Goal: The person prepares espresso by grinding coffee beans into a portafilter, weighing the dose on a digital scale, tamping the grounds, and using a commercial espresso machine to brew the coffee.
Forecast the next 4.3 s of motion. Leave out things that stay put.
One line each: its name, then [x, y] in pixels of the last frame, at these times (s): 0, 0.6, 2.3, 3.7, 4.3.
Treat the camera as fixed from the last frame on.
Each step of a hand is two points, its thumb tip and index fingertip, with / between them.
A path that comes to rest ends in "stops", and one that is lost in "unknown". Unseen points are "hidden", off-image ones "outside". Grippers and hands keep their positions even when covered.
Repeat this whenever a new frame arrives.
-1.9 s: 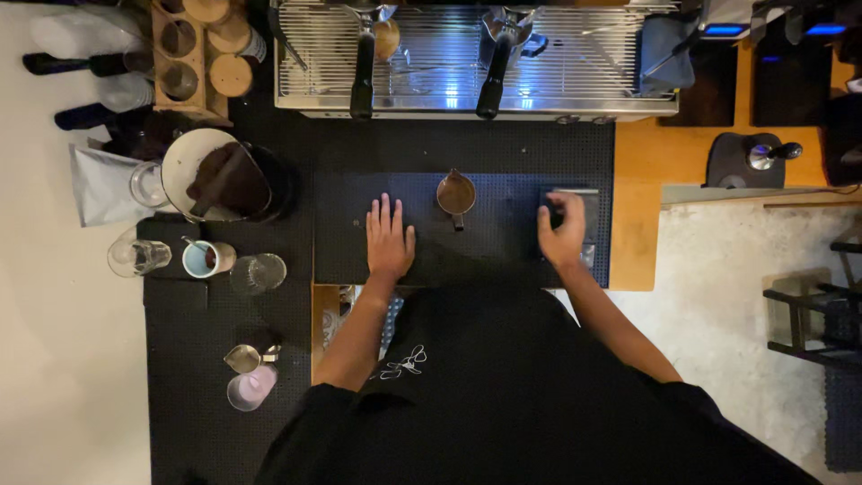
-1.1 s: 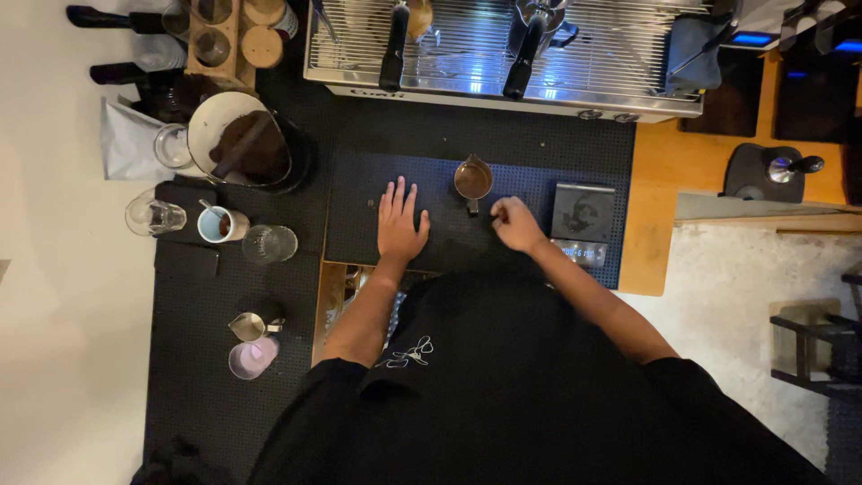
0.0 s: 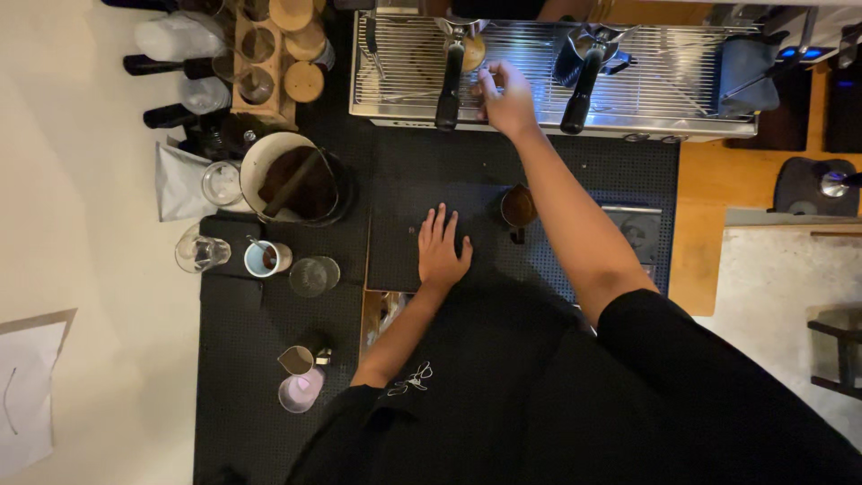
black-handled steel portafilter: [454, 67] [454, 67] hidden [326, 196] [398, 246]
small espresso cup with handle: [470, 54] [518, 56] [518, 56] [518, 56] hidden
right hand: [481, 72]/[483, 72] [507, 97]/[516, 93] [399, 58]/[371, 59] [350, 217]/[347, 192] [418, 290]/[410, 270]

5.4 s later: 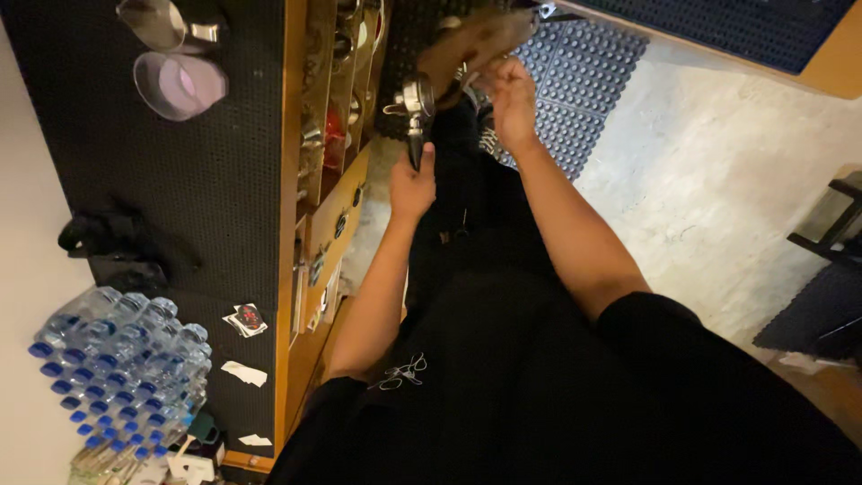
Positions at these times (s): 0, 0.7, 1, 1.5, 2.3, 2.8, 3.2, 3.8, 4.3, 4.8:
black-handled steel portafilter: [416, 119] [424, 133] [421, 128] [440, 123] [461, 123] [460, 120] [456, 130] [455, 142] [626, 29] outside
brown cleaning cloth: [471, 44] [537, 21] [497, 83] [489, 73] [495, 89] [490, 109] [491, 112] [490, 84] hidden hidden
left hand: [431, 143]/[427, 158] [439, 161]/[436, 174] [439, 154]/[435, 161] [460, 149]/[453, 160] [469, 151]/[450, 142] [470, 149]/[450, 138] [467, 152]/[463, 158] [461, 169]/[456, 182] [624, 42]/[595, 77] outside/[742, 4]
right hand: [510, 74]/[497, 72] [518, 11]/[522, 18] [462, 105]/[462, 94] [478, 106]/[486, 99] [509, 88]/[488, 86] [509, 84]/[494, 79] [496, 87]/[490, 77] [500, 115]/[502, 106] [610, 105]/[634, 93] [702, 69]/[768, 49]

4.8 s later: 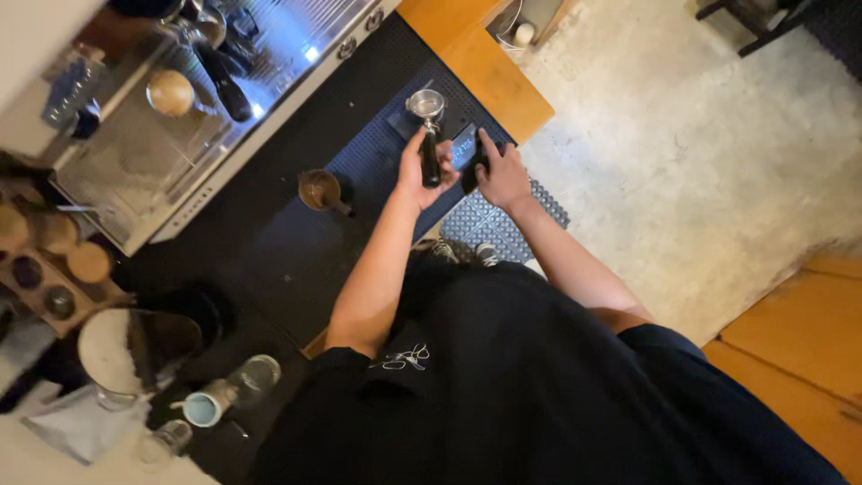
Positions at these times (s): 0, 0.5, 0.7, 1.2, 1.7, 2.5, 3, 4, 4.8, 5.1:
black-handled steel portafilter: [428, 128] [419, 141] [419, 141] [419, 141] [403, 136] [501, 234] [491, 225] [452, 25] outside outside
brown cleaning cloth: hidden hidden hidden hidden [507, 239] [511, 193] [466, 230] hidden hidden hidden
left hand: [421, 128]/[447, 143] [398, 155]/[429, 167] [397, 161]/[426, 169] [377, 163]/[423, 179] [376, 152]/[420, 153] [542, 248]/[537, 256] [522, 247]/[502, 252] [457, 160]/[454, 183] outside outside
right hand: [479, 168]/[483, 128] [475, 173]/[482, 164] [463, 227]/[468, 225] [373, 279]/[378, 270] [519, 259]/[511, 240] [538, 227]/[531, 185] [517, 196]/[510, 177] [457, 53]/[460, 64] outside outside

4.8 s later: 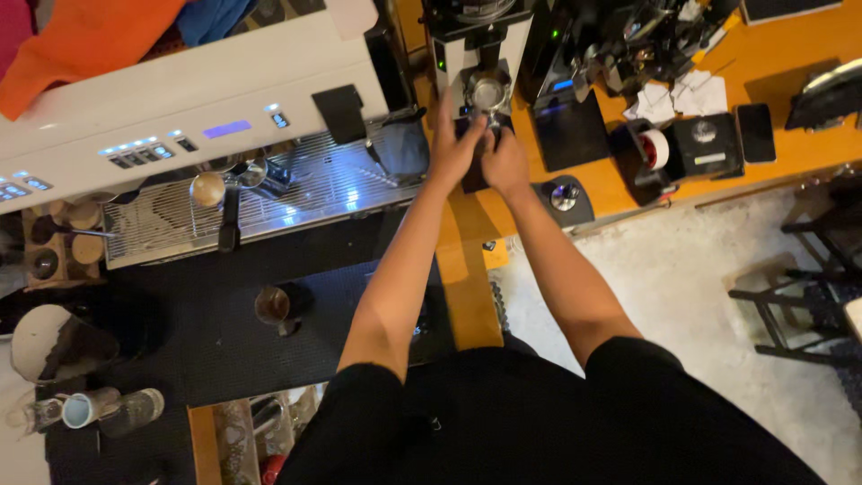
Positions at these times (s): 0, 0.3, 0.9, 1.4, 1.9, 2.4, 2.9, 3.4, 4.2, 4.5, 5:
left hand: [480, 123]/[453, 94] [478, 101]/[437, 75] [462, 111]/[435, 79] [414, 288]/[420, 280] [284, 367]/[288, 353] [268, 347]/[240, 324] [272, 347]/[244, 322] [272, 349]/[241, 325] [261, 330]/[231, 318] stops
right hand: [487, 133]/[496, 137] [484, 135]/[493, 140] [482, 139]/[493, 141] [483, 228]/[475, 235] [318, 277]/[317, 271] [274, 203]/[274, 202] [316, 174]/[315, 154] [309, 222]/[306, 214] [450, 272]/[443, 268] [444, 272]/[436, 269] [467, 232]/[458, 234]

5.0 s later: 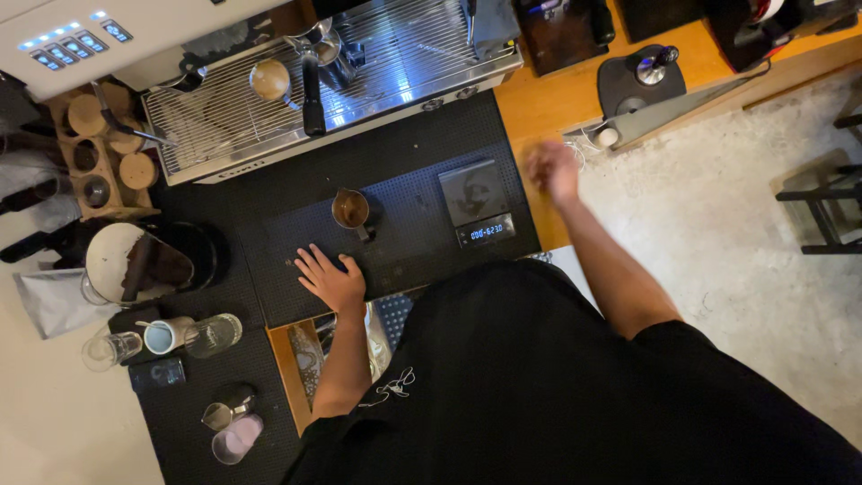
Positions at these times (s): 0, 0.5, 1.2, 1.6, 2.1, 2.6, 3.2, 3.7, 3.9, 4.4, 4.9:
black-handled steel portafilter: [601, 19] [601, 19] outside outside outside outside outside outside outside outside outside
right hand: [559, 141]/[547, 145] [633, 5]/[596, 49] [628, 10]/[604, 48] [627, 17]/[608, 52] [625, 16]/[607, 51] [624, 13]/[611, 43] [620, 12]/[608, 46] [604, 21]/[592, 49] [599, 23]/[586, 49] [602, 27]/[591, 52] [618, 29]/[607, 55]

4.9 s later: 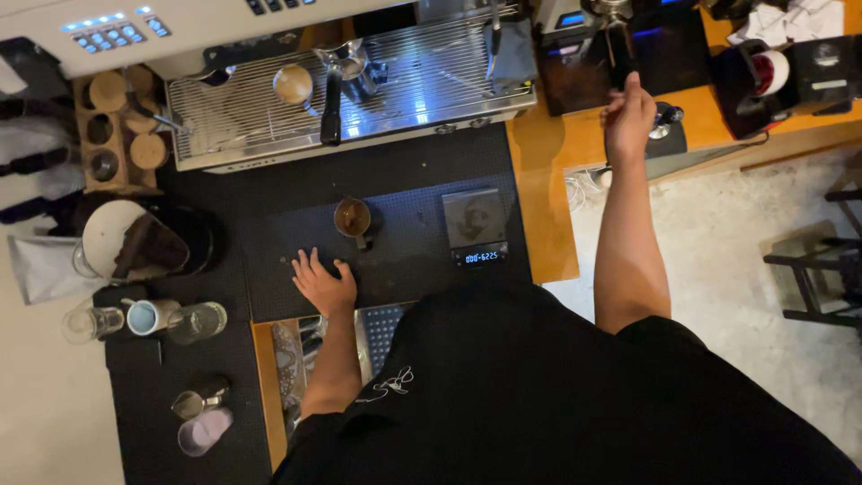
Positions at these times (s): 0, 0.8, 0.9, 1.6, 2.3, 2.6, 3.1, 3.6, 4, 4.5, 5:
small espresso cup with handle: [292, 85] [292, 85] [292, 85] [292, 85] [292, 85] [292, 85] [292, 85] [292, 85] [288, 92] [374, 115] [497, 91]
dark metal pitcher: [358, 77] [358, 77] [358, 77] [358, 77] [358, 77] [349, 76] [400, 71] [444, 57] [444, 57] [444, 57] [467, 46]
left hand: [336, 261]/[311, 250] [337, 265]/[313, 254] [336, 264]/[312, 253] [335, 264]/[311, 252] [333, 264]/[310, 254] [333, 264]/[310, 253] [332, 263]/[309, 251] [332, 263]/[310, 251] [331, 265]/[308, 253] [345, 201]/[346, 192] [470, 81]/[484, 84]
right hand: [629, 76]/[617, 99] [628, 76]/[605, 97] [627, 77]/[604, 97] [618, 78]/[605, 100] [424, 111]/[428, 93] [376, 78]/[380, 75] [423, 72]/[427, 78] [393, 129]/[396, 126] [307, 116]/[313, 119] [406, 138]/[402, 142] [521, 119]/[513, 126]

